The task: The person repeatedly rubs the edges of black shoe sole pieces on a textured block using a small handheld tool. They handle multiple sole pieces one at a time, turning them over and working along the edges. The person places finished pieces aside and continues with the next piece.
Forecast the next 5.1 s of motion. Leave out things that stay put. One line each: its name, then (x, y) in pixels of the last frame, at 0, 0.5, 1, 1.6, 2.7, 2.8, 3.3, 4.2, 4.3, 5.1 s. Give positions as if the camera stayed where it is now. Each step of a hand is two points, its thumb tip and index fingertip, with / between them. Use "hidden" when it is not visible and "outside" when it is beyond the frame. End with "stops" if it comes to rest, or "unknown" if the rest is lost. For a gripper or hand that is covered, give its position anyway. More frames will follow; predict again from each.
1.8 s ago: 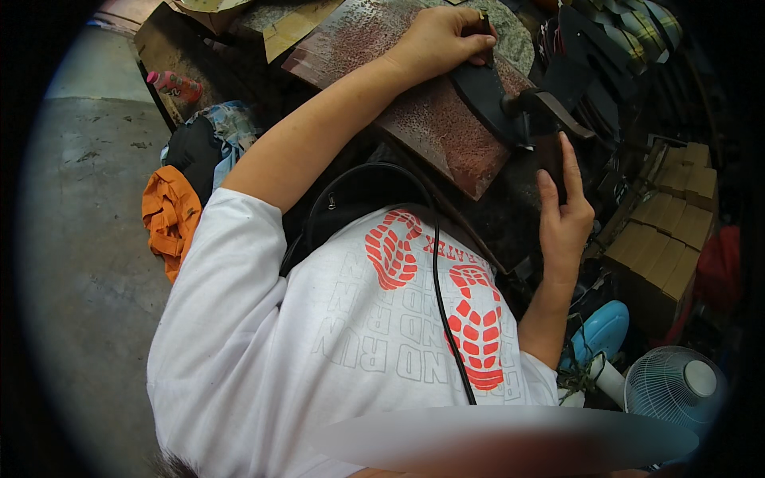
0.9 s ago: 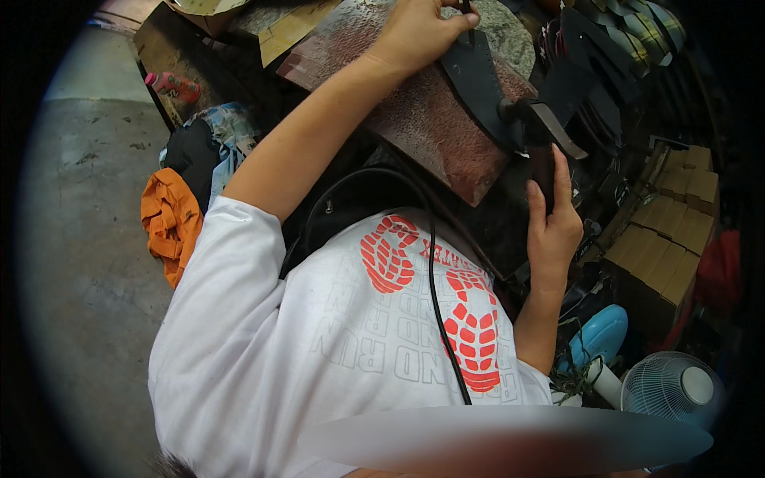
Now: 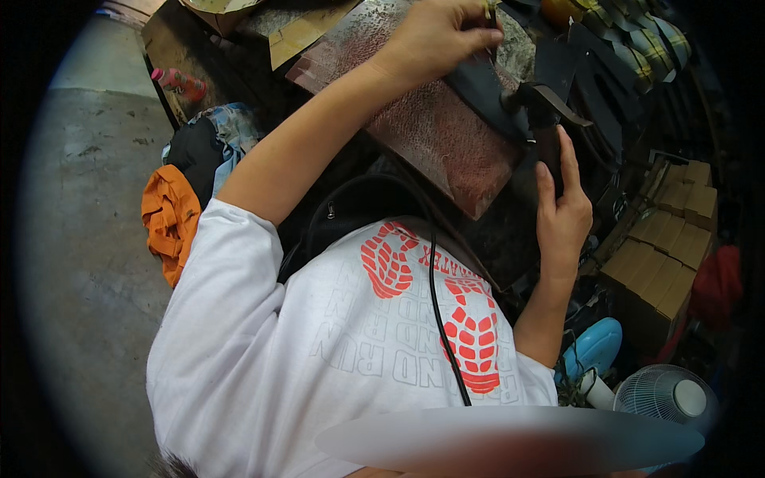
dark-handled cobbler's hammer: (546, 129) (546, 128) (579, 111) (547, 135) (548, 136) (548, 136) (700, 300) (696, 251) (679, 217) (688, 242)
small metal hole punch: (493, 31) (481, 43) (515, 64) (475, 42) (465, 34) (469, 37) (497, 49) (492, 48) (520, 58) (503, 56)
black U-shaped leather shoe piece: (498, 112) (498, 110) (527, 114) (498, 106) (499, 107) (499, 107) (526, 108) stops
left hand: (490, 36)/(484, 27) (486, 49)/(484, 44) (497, 71)/(510, 60) (478, 46)/(479, 43) (472, 39)/(474, 44) (473, 44)/(474, 48) (498, 60)/(497, 51) (495, 54)/(494, 47) (503, 68)/(516, 56) (505, 65)/(506, 55)
right hand: (539, 168)/(565, 131) (539, 169)/(561, 133) (594, 149)/(615, 128) (545, 174)/(565, 142) (543, 174)/(569, 139) (543, 175)/(569, 141) (700, 293)/(681, 221) (674, 252)/(679, 213) (641, 236)/(658, 187) (658, 247)/(680, 206)

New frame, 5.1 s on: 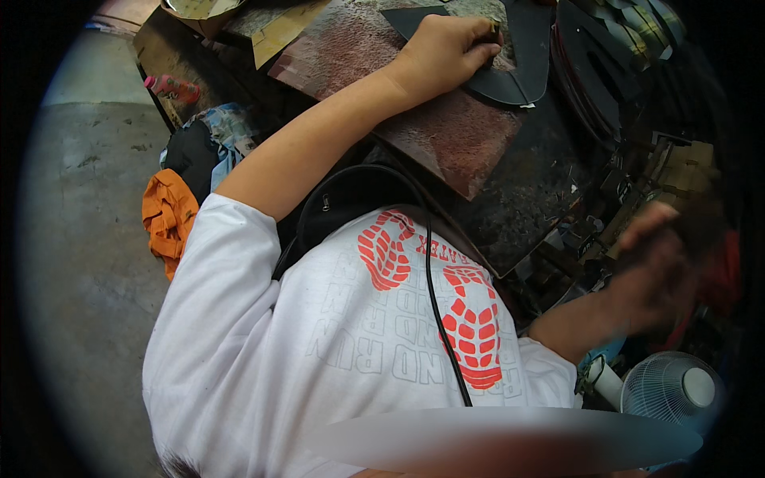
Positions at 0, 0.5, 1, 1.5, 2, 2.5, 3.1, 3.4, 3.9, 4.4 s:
dark-handled cobbler's hammer: (693, 225) (549, 116) (676, 193) (554, 119) (699, 252) (590, 121) (583, 123) (590, 114) (593, 115) (555, 120)
small metal hole punch: (494, 39) (483, 34) (521, 55) (493, 41) (491, 40) (531, 63) (504, 45) (533, 64) (530, 60) (395, 6)
black U-shaped leather shoe piece: (519, 90) (501, 90) (526, 90) (503, 92) (518, 91) (526, 92) (519, 93) (528, 93) (526, 92) (497, 86)
left hand: (497, 49)/(497, 39) (480, 32)/(476, 38) (510, 65)/(514, 55) (499, 45)/(496, 42) (500, 42)/(498, 40) (520, 68)/(521, 58) (512, 50)/(506, 42) (523, 72)/(526, 64) (521, 67)/(521, 65) outside
right hand: (662, 231)/(684, 187) (543, 163)/(567, 128) (617, 188)/(630, 145) (551, 159)/(578, 122) (669, 270)/(701, 226) (577, 160)/(611, 131) (588, 179)/(608, 147) (605, 170)/(619, 135) (573, 158)/(605, 124) (545, 158)/(571, 124)

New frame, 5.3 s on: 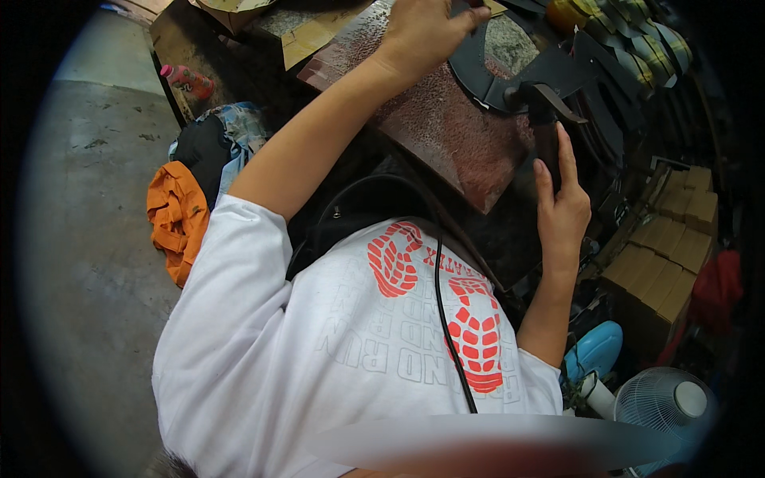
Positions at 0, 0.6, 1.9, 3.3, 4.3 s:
dark-handled cobbler's hammer: (543, 125) (543, 127) (579, 105) (697, 260) (655, 156)
small metal hole punch: (473, 10) (483, 44) (515, 59) (513, 53) (495, 49)
black U-shaped leather shoe piece: (491, 90) (492, 92) (510, 93) (505, 92) (500, 91)
left hand: (481, 15)/(473, 6) (491, 52)/(489, 43) (503, 71)/(509, 61) (513, 66)/(513, 54) (501, 56)/(498, 50)
right hand: (537, 161)/(564, 125) (534, 160)/(562, 124) (581, 152)/(614, 116) (692, 229)/(697, 178) (641, 198)/(657, 159)

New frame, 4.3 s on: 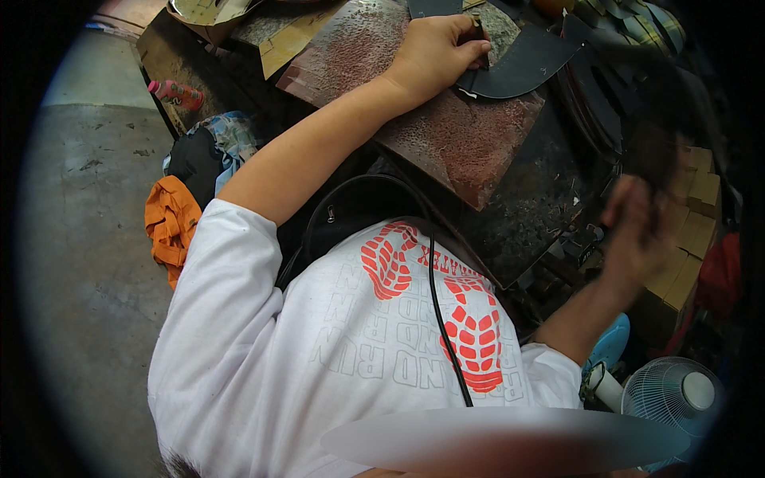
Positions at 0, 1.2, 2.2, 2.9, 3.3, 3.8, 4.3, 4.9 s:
dark-handled cobbler's hammer: (654, 143) (573, 125) (544, 114) (701, 233) (546, 110) (621, 112) (549, 114) (701, 259)
small metal hole punch: (480, 39) (477, 21) (463, 31) (498, 37) (468, 31) (482, 33) (472, 33) (507, 41)
black U-shaped leather shoe piece: (490, 82) (501, 65) (480, 81) (497, 88) (481, 81) (490, 83) (484, 83) (505, 91)
left hand: (487, 46)/(484, 40) (483, 22)/(488, 24) (470, 37)/(470, 33) (491, 51)/(495, 40) (476, 35)/(475, 32) (485, 44)/(483, 36) (478, 33)/(479, 33) (501, 56)/(505, 47)
right hand: (641, 188)/(656, 146) (564, 165)/(594, 131) (540, 153)/(563, 115) (679, 186)/(656, 132) (548, 149)/(570, 111) (608, 167)/(624, 138) (551, 152)/(575, 115) (683, 235)/(683, 182)

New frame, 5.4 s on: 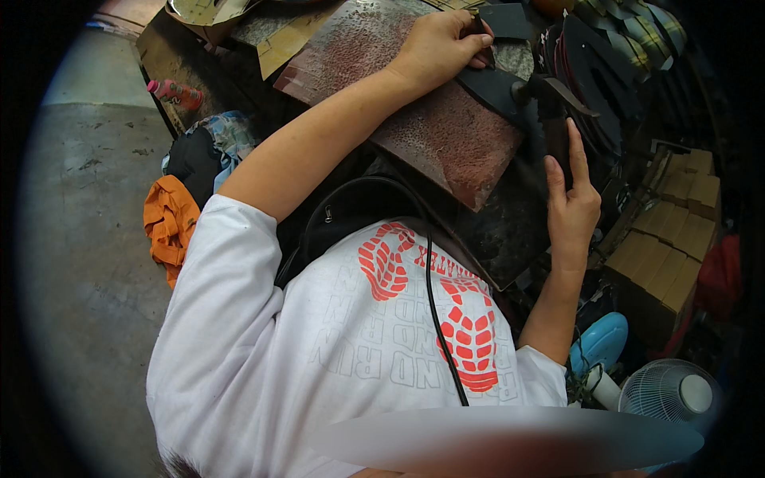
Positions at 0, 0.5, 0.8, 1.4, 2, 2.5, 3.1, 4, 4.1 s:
dark-handled cobbler's hammer: (552, 122) (653, 162) (555, 128) (583, 119) (586, 130) (560, 133) (552, 135) (548, 128) (553, 127)
small metal hole punch: (483, 36) (522, 55) (487, 37) (527, 65) (498, 42) (497, 39) (460, 20) (470, 32) (472, 32)
black U-shaped leather shoe piece: (485, 86) (514, 96) (490, 88) (521, 100) (504, 94) (496, 92) (478, 66) (473, 83) (474, 83)
left hand: (487, 40)/(485, 41) (506, 62)/(515, 53) (491, 37)/(487, 42) (513, 74)/(524, 65) (507, 52)/(503, 48) (511, 43)/(510, 35) (469, 22)/(467, 23) (478, 39)/(478, 34) (479, 40)/(479, 34)
right hand: (546, 162)/(570, 127) (622, 182)/(635, 147) (549, 170)/(577, 136) (573, 160)/(585, 130) (589, 183)/(609, 153) (551, 174)/(577, 140) (543, 172)/(571, 138) (548, 170)/(569, 132) (558, 168)/(578, 130)

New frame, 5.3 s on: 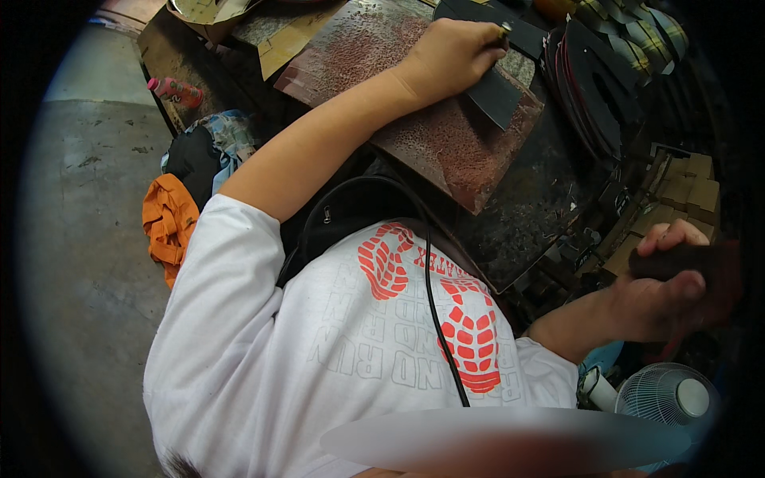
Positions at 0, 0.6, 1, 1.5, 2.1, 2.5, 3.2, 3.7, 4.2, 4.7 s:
dark-handled cobbler's hammer: (699, 263) (552, 124) (651, 165) (555, 129) (548, 127) (662, 177) (554, 140) (589, 137) (557, 153) (565, 167)
small metal hole punch: (502, 37) (485, 36) (524, 56) (492, 41) (488, 38) (502, 47) (501, 47) (534, 74) outside outside
black U-shaped leather shoe piece: (489, 91) (481, 89) (499, 102) (485, 91) (482, 94) (492, 95) (489, 98) (455, 31) (470, 75) (514, 16)
left hand: (496, 50)/(501, 41) (489, 40)/(486, 42) (506, 62)/(514, 53) (495, 45)/(490, 47) (498, 44)/(495, 44) (510, 57)/(506, 47) (507, 52)/(505, 51) (515, 82)/(529, 74) outside/(450, 2) outside
right hand: (685, 245)/(669, 195) (552, 166)/(575, 133) (611, 184)/(630, 135) (551, 169)/(574, 134) (550, 170)/(572, 137) (641, 211)/(648, 177) (552, 181)/(572, 151) (580, 190)/(606, 162) (561, 164)/(569, 138) (515, 59)/outside

